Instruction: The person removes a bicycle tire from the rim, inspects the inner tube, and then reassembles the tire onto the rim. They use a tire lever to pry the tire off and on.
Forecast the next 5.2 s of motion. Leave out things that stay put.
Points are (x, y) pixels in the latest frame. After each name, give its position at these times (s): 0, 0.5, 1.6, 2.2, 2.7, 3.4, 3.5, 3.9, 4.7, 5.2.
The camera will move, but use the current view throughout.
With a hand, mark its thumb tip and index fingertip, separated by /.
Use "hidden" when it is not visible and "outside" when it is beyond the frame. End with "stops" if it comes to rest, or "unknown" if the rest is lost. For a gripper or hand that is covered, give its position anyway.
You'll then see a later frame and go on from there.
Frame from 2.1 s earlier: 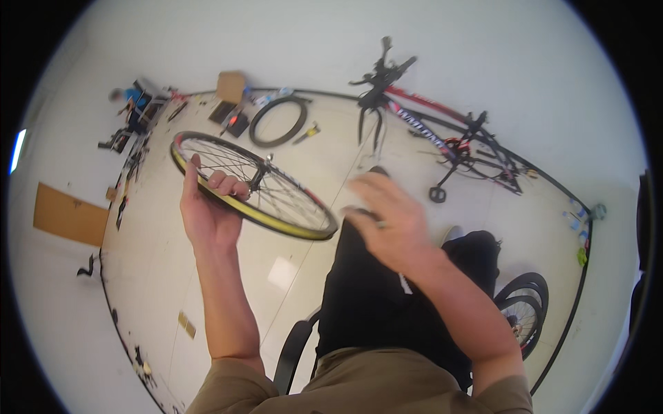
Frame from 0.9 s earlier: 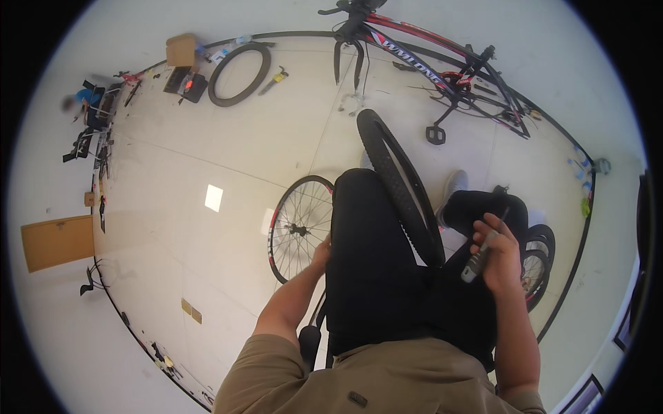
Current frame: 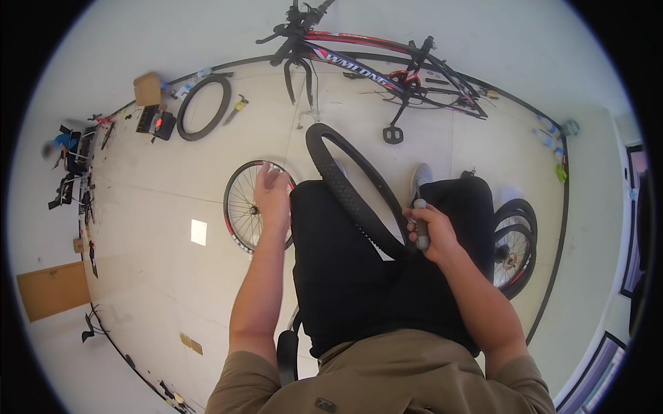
black knobby bicycle tire: (357, 190) (360, 180) (367, 172) (372, 172) (370, 172) (374, 171) (371, 172) (369, 175) stops
gray-handled screwdriver-like tire lever: (421, 217) (396, 194) (390, 188) (393, 181) (391, 181) (395, 181) (395, 180) (395, 180) (389, 182) (390, 183)
left hand: (285, 173)/(267, 163) (334, 153)/(334, 153) (369, 187)/(374, 185) (372, 189)/(379, 195) (369, 188)/(363, 192) (367, 187)/(366, 193) (366, 187)/(365, 192) (368, 188)/(368, 192) (376, 198)/(375, 195) (374, 195)/(375, 193)
right hand: (415, 211)/(412, 204) (383, 203)/(386, 207) (381, 195)/(378, 191) (384, 185)/(379, 187) (375, 192)/(374, 189) (376, 189)/(379, 188) (376, 189)/(378, 188) (383, 181)/(380, 184) (375, 190)/(378, 190) (375, 189)/(377, 189)

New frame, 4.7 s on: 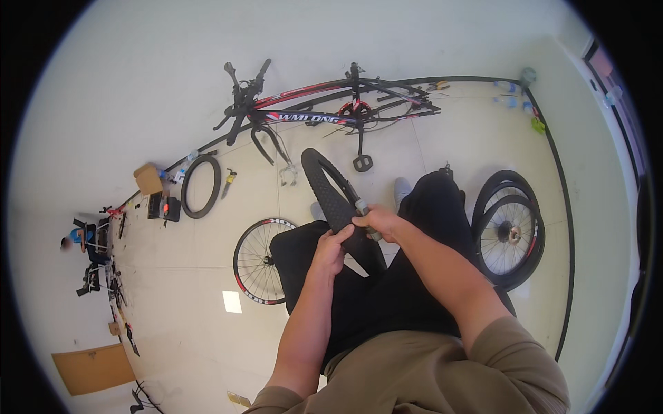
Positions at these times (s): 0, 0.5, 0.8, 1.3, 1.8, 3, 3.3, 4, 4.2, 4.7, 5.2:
black knobby bicycle tire: (343, 210) (343, 211) (343, 212) (342, 213) (343, 213) (335, 213) (327, 199) (334, 203) (337, 202) stops
gray-handled screwdriver-like tire lever: (362, 208) (361, 208) (361, 209) (366, 208) (358, 211) (350, 211) (346, 210) (355, 219) (351, 218) (349, 212) (356, 213)
left hand: (351, 226)/(353, 223) (347, 224)/(352, 221) (344, 218)/(349, 220) (345, 221)/(351, 220) (340, 217)/(348, 220) (331, 206)/(324, 203) (332, 214)/(323, 209) (338, 230)/(333, 222) (341, 233)/(336, 221) (347, 237)/(341, 224) (348, 240)/(342, 225)
right hand: (351, 219)/(356, 218) (349, 218)/(352, 218) (355, 218)/(351, 218) (354, 215)/(354, 218) (348, 215)/(349, 220) (342, 221)/(349, 220) (344, 225)/(349, 219) (359, 232)/(359, 227) (355, 227)/(355, 221) (343, 228)/(347, 222) (360, 228)/(359, 224)

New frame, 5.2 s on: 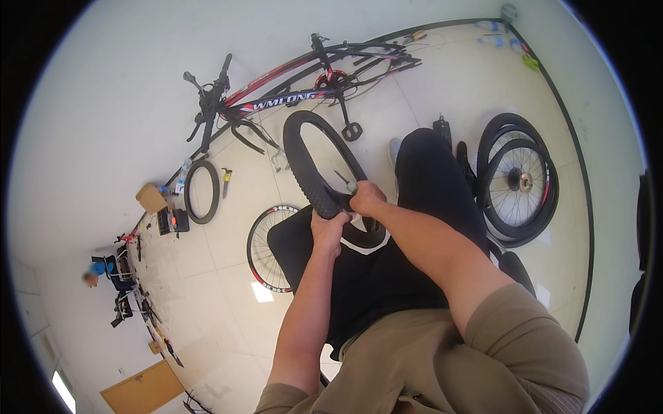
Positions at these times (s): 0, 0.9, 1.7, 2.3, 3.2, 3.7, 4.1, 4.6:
gray-handled screwdriver-like tire lever: (351, 186) (337, 202) (343, 207) (346, 192) (353, 192) (343, 180) (345, 185) (335, 190)
black rubber inner tube: hidden hidden hidden hidden hidden (375, 223) (385, 231) (382, 196)
left hand: (346, 217)/(337, 203) (318, 188)/(316, 187) (326, 195)/(309, 193) (331, 204)/(317, 200) (340, 208)/(324, 205) (353, 209)/(340, 203) (321, 186)/(317, 192) (316, 192)/(311, 190)
right hand: (358, 201)/(357, 196) (337, 215)/(340, 208) (351, 215)/(350, 212) (343, 206)/(345, 204) (348, 205)/(355, 202) (335, 191)/(338, 192) (336, 197)/(341, 199) (331, 204)/(331, 197)

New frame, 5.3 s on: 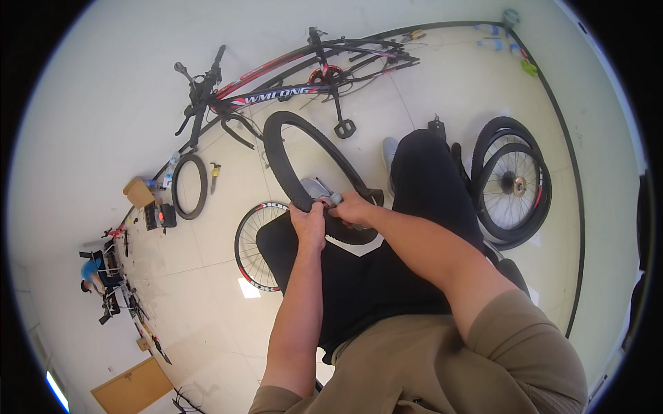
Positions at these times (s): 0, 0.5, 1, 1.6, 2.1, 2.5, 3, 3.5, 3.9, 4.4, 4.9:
gray-handled screwdriver-like tire lever: (336, 199) (345, 193) (331, 191) (335, 184) (330, 186) (328, 190) (335, 198) (332, 203) (340, 204) (343, 202) (338, 190)
black rubber inner tube: (377, 197) (383, 193) (383, 195) (381, 200) (382, 199) (385, 197) (387, 201) (382, 197) (375, 182) stops
left hand: (319, 202)/(307, 196) (326, 205)/(313, 197) (328, 208)/(316, 196) (334, 212)/(322, 196) (338, 211)/(324, 198) (340, 211)/(326, 197) (308, 193)/(305, 184) (308, 186)/(299, 186) (326, 199)/(309, 194) (328, 205)/(314, 196) (333, 210)/(322, 197)
right hand: (330, 214)/(331, 212) (342, 205)/(349, 201) (325, 205)/(326, 197) (330, 197)/(330, 190) (327, 200)/(327, 191) (333, 201)/(332, 194) (334, 214)/(335, 209) (335, 215)/(336, 210) (344, 213)/(345, 209) (347, 210)/(351, 206) (331, 204)/(330, 199)

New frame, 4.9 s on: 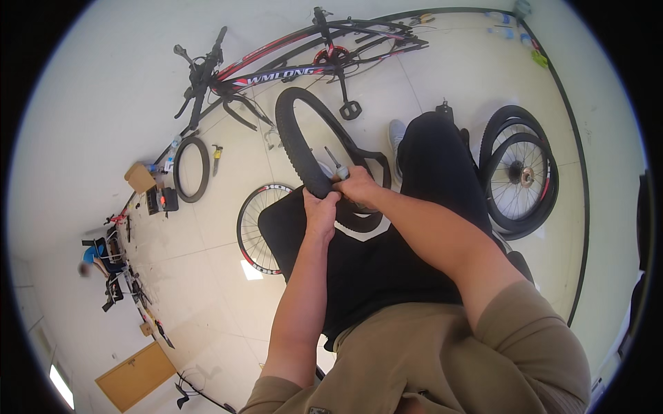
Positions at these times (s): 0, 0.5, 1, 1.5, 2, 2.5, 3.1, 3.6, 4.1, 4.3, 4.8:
gray-handled screwdriver-like tire lever: (342, 172) (341, 171) (336, 172) (339, 170) (339, 167) (340, 157) (342, 156) (338, 174) (340, 188) (342, 188) (349, 182)
black rubber inner tube: (383, 164) (384, 162) (386, 162) (387, 163) (389, 164) (386, 161) (387, 159) (386, 162) (373, 146) (375, 148) (381, 148)
left hand: (337, 193)/(325, 179) (339, 196)/(329, 182) (341, 197)/(334, 185) (347, 196)/(338, 183) (343, 198)/(334, 183) (349, 198)/(341, 186) (344, 189)/(343, 180) (310, 156)/(308, 156) (323, 178)/(311, 172) (317, 174)/(302, 167) (319, 179)/(306, 165)
right hand: (335, 187)/(334, 181) (337, 184)/(336, 177) (335, 185)/(336, 177) (341, 180)/(341, 175) (341, 179)/(343, 172) (340, 167)/(341, 160) (343, 170)/(338, 166) (342, 188)/(339, 181) (350, 196)/(345, 190) (351, 197)/(347, 192) (346, 187)/(353, 185)

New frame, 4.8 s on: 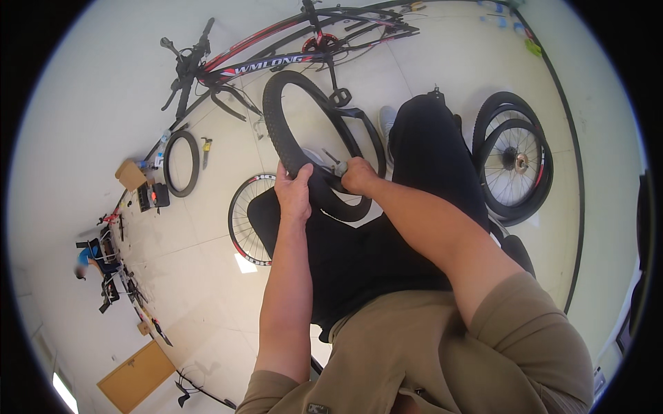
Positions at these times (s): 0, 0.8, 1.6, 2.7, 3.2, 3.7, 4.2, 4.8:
gray-handled screwdriver-like tire lever: (341, 169) (329, 167) (325, 159) (331, 155) (326, 155) (331, 150) (331, 151) (324, 167)
black rubber inner tube: (373, 132) (369, 135) (373, 136) (373, 141) (372, 140) (372, 140) (371, 142) (375, 154)
left hand: (309, 165)/(296, 152) (313, 167)/(302, 153) (319, 171)/(310, 156) unknown
right hand: (337, 174)/(344, 171) (333, 178)/(332, 170) (325, 171)/(327, 162) (332, 167)/(329, 162) (324, 166)/(325, 159) (326, 161)/(328, 155) (330, 162)/(328, 156) (331, 178)/(324, 173)

